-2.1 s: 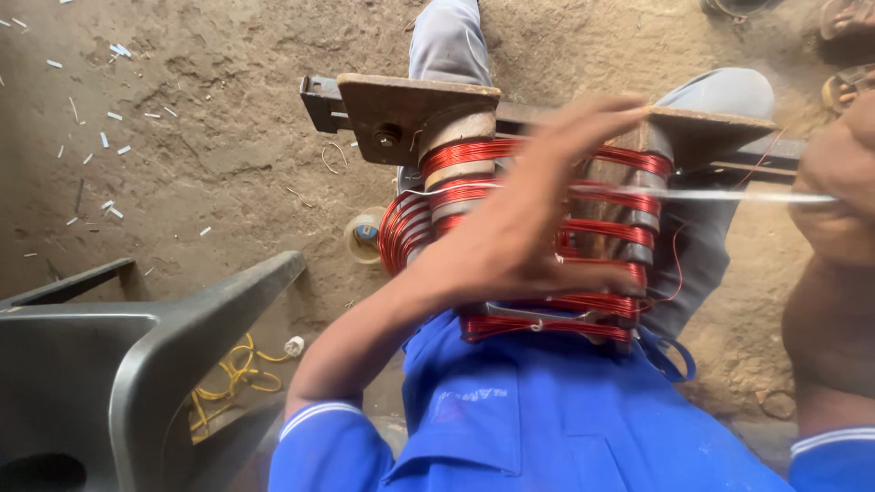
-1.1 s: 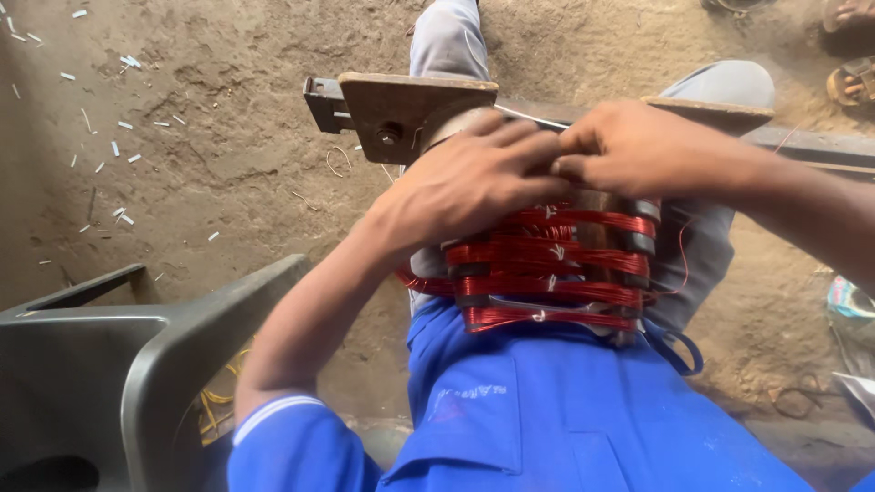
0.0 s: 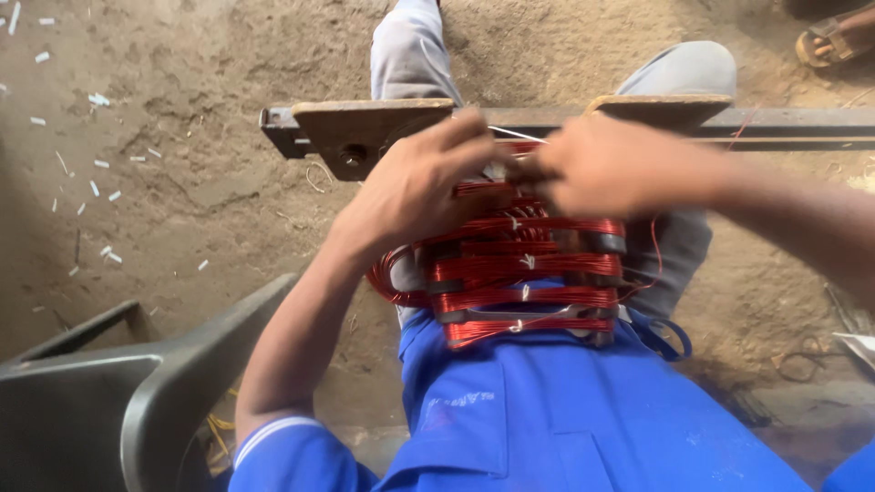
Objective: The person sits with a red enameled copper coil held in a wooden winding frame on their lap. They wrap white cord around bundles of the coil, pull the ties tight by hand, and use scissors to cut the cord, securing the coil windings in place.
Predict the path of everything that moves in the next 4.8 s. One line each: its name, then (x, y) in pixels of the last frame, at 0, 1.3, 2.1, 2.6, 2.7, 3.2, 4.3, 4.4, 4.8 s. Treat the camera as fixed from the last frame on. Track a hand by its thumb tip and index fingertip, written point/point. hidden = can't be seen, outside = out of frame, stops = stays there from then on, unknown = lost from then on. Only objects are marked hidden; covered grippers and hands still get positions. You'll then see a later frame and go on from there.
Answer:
white cord: (517, 138) (531, 182) (525, 162) (524, 162) (521, 161) (518, 169) (536, 188) (534, 182) (536, 175)
left hand: (494, 196)/(510, 160) (513, 196)/(518, 143) (504, 192)/(497, 149) (507, 185)/(501, 154) (508, 185)/(500, 156) (510, 177)/(488, 153) (500, 180)/(515, 166) (506, 168)/(516, 155) (516, 161)/(530, 143)
right hand: (558, 198)/(535, 187) (551, 208)/(530, 199) (524, 198)/(534, 162) (535, 165)/(540, 150) (535, 169)/(532, 153) (534, 181)/(526, 172) (550, 220)/(579, 241) (549, 225)/(587, 237) (551, 256)/(573, 251)

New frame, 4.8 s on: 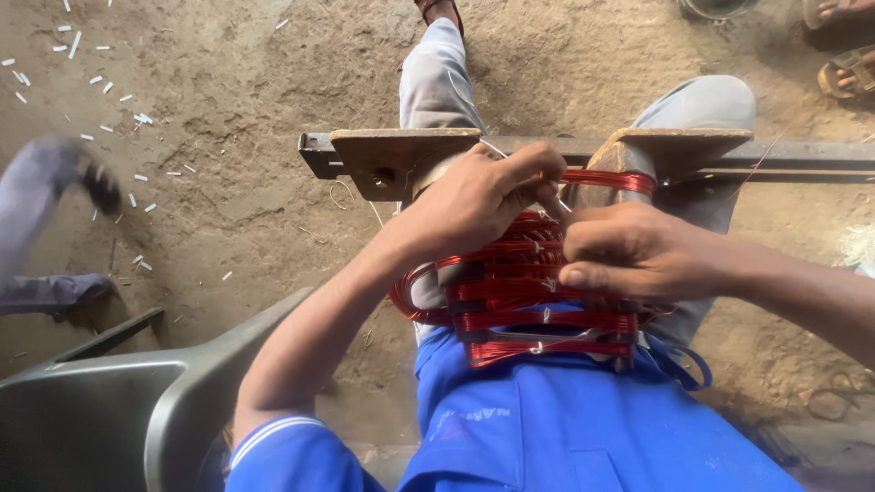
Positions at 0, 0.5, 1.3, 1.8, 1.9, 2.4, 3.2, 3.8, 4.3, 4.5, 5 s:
white cord: (558, 202) (555, 188) (587, 207) (549, 219) (546, 216) (549, 219) (532, 200) (560, 198) (546, 201) (548, 210) (553, 208)
small metal scissors: hidden (582, 205) (647, 129) hidden hidden hidden hidden hidden hidden hidden hidden
left hand: (540, 189)/(553, 172) (540, 218)/(552, 192) (530, 236)/(538, 220) (521, 237)/(536, 218) (518, 238)/(533, 222) (517, 242)/(528, 227) (522, 243)/(538, 227) (531, 217)/(505, 197) (527, 235)/(529, 205) (527, 233)/(527, 210) (531, 217)/(528, 198)
right hand: (571, 278)/(592, 274) (556, 228)/(564, 196) (611, 123)/(626, 100) (557, 220)/(551, 197) (556, 215)/(546, 194) (565, 220)/(534, 199) (535, 183)/(542, 208) (587, 188)/(594, 180) (577, 211)/(532, 192) (584, 197)/(563, 183) (611, 223)/(592, 198)

